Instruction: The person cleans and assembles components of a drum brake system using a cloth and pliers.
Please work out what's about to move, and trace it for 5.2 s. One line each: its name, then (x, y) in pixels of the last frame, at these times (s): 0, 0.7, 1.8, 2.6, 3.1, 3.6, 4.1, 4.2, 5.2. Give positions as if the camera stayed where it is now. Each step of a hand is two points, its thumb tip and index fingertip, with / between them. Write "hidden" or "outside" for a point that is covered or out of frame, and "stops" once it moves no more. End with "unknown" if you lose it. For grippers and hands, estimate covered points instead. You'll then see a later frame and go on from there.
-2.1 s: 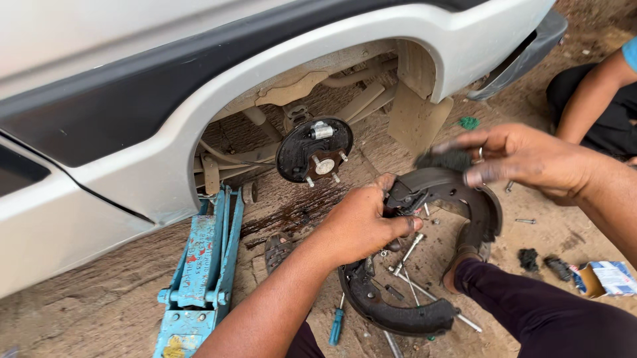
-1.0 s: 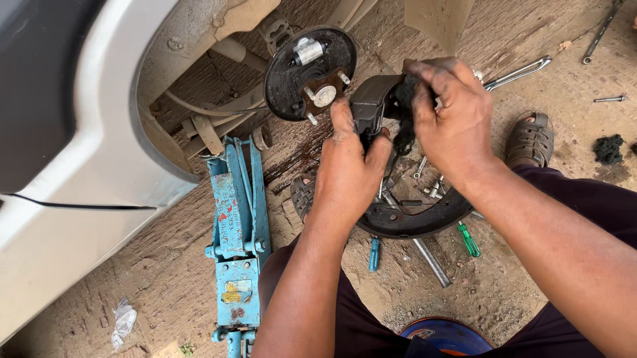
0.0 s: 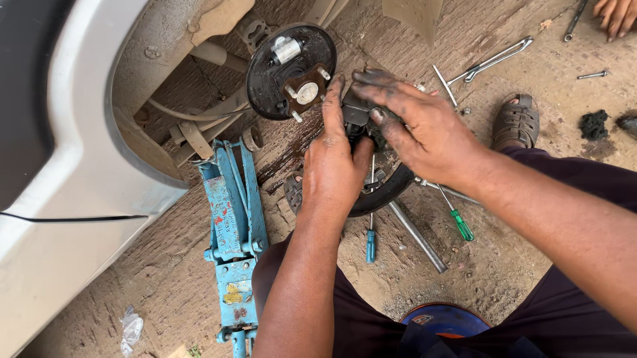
curved brake shoe assembly with spring: (376, 154) (394, 159) (378, 153) (333, 165) (322, 254) (316, 252) (302, 251) (299, 251) (309, 244)
black greasy rag: (383, 117) (412, 89) (451, 85) (520, 74) (298, 216) (308, 187) (306, 187) (309, 193) (263, 299)
left hand: (366, 140)/(333, 78) (365, 118)/(344, 99) (325, 119)/(325, 103) (257, 146)/(255, 130) (243, 238)/(246, 215) (239, 248)/(239, 223) (230, 251)/(236, 227) (229, 248)/(234, 225) (237, 244)/(240, 222)
right hand: (387, 126)/(366, 95) (402, 116)/(391, 85) (417, 123)/(405, 96) (454, 79)/(458, 33) (318, 214)/(287, 196) (316, 200)/(294, 171) (323, 201)/(308, 171) (329, 202)/(323, 177) (285, 311)/(278, 285)

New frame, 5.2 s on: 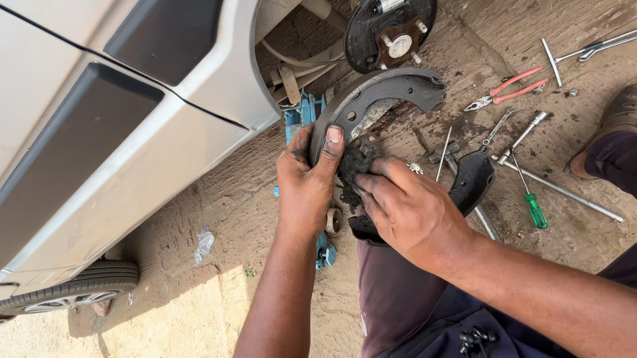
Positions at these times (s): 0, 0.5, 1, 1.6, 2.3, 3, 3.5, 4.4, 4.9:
curved brake shoe assembly with spring: (393, 149) (394, 155) (400, 155) (397, 154) (389, 152) (395, 140) (377, 170) (404, 222) (487, 114)
black greasy rag: (355, 166) (382, 188) (378, 225) (418, 240) (537, 193) (632, 72) (596, 98) stops
green cotton waste rag: hidden hidden hidden hidden hidden hidden outside outside (508, 67)
left hand: (337, 133)/(336, 127) (338, 125)/(335, 125) (348, 121)/(343, 121) (345, 110)/(341, 112) (339, 105)/(338, 108) (380, 84)/(347, 84) (360, 87)/(333, 70) (378, 166)/(372, 154) (488, 130)/(469, 98)
right hand: (361, 201)/(360, 178) (369, 208)/(372, 193) (403, 268)/(385, 234) (405, 259)/(393, 230) (550, 220)/(533, 190) outside outside outside (512, 88)/(510, 54)

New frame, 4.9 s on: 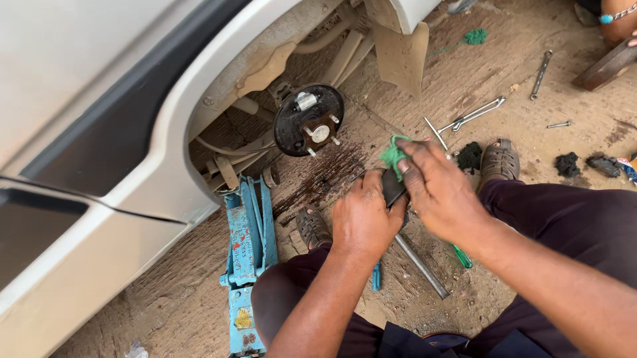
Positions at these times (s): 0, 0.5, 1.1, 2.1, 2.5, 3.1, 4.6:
curved brake shoe assembly with spring: (392, 189) (388, 182) (390, 198) (383, 176) (380, 175) (387, 172) (373, 170)
green cotton waste rag: (395, 156) (387, 150) (391, 186) (410, 149) (411, 137) (372, 172) (385, 135)
left hand: (398, 199)/(378, 177) (394, 187)/(374, 171) (398, 200)/(378, 179) (377, 164)/(364, 167) (374, 157)/(361, 160) (366, 157)/(359, 161) (346, 146)/(345, 148)
right hand: (402, 171)/(394, 147) (408, 167)/(400, 145) (403, 198)/(394, 171) (410, 164)/(407, 143) (407, 164)/(403, 145) (377, 188)/(371, 163) (403, 159)/(401, 136)

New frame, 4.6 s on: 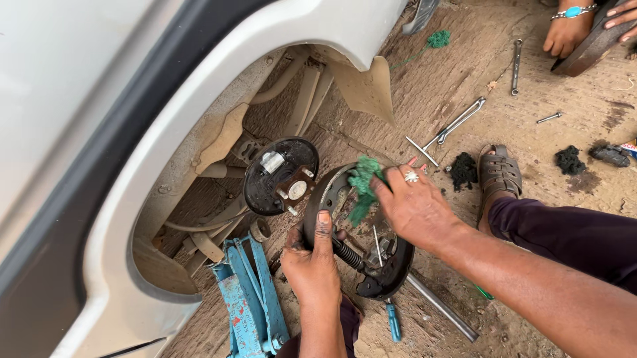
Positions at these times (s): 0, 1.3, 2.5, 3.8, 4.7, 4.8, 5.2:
curved brake shoe assembly with spring: (360, 231) (368, 230) (349, 243) (369, 246) (352, 251) (369, 230) (380, 242)
green cotton waste rag: (365, 184) (413, 218) (475, 314) (406, 309) (361, 208) (350, 223) (389, 229)
left hand: (322, 217)/(323, 215) (372, 254)/(352, 236) (327, 242)/(321, 234) (342, 252)/(332, 236) (369, 247)/(362, 237) (369, 243)/(368, 229) (388, 256)/(369, 247)
right hand: (391, 207)/(383, 182) (407, 211)/(397, 199) (461, 274)/(442, 295) (404, 301)/(390, 281) (361, 251)/(344, 228) (364, 259)/(342, 237) (388, 254)/(367, 245)

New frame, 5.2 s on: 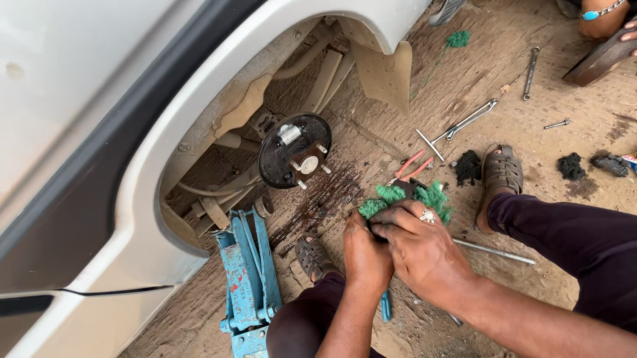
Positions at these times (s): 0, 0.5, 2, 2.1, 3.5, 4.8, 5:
curved brake shoe assembly with spring: (388, 214) (390, 213) (452, 218) (459, 217) (471, 179) (498, 153) (482, 155)
green cotton waste rag: (400, 200) (383, 179) (455, 174) (436, 158) (402, 171) (561, 200) (567, 176)
left hand: (394, 229)/(376, 220) (406, 222)/(382, 210) (449, 246)/(419, 190) (448, 230)/(404, 180) (393, 168)/(401, 147) (613, 217)/(589, 179) (567, 198)/(552, 145)
right hand: (397, 223)/(378, 213) (399, 196)/(387, 180) (465, 225)/(450, 159) (469, 213)/(459, 156) (483, 193)/(549, 90) (514, 165)/(613, 73) (512, 167)/(597, 73)

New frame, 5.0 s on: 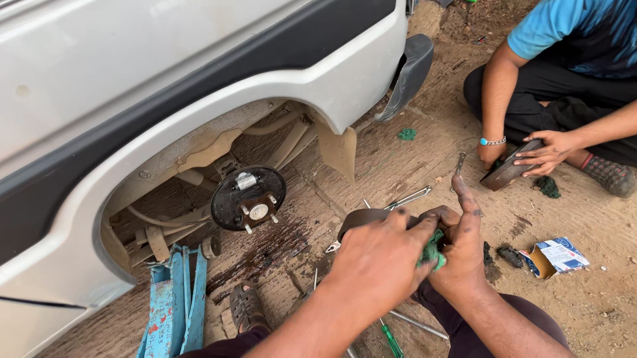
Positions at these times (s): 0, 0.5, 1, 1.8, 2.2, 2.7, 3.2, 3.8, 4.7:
curved brake shoe assembly with spring: (383, 227) (408, 271) (376, 276) (419, 254) (411, 253) (407, 247) (399, 236) (393, 241) (393, 243)
green cotton waste rag: (432, 251) (419, 244) (353, 179) (395, 206) (405, 223) (392, 205) (339, 192) (324, 202) (344, 213)
left hand: (430, 268)/(425, 226) (409, 245)/(417, 231) (356, 171)/(350, 169) (388, 203)/(385, 199) (386, 221)/(391, 215) (374, 204)/(379, 199) (335, 194)/(343, 191) (325, 196)/(340, 194) (345, 233)/(337, 209)
right hand: (410, 241)/(461, 181) (392, 261)/(422, 186) (385, 273)/(395, 217) (413, 251)/(445, 227) (406, 251)/(439, 229) (397, 244)/(423, 230) (416, 236)/(454, 227) (421, 236)/(451, 226) (398, 220)/(408, 205)

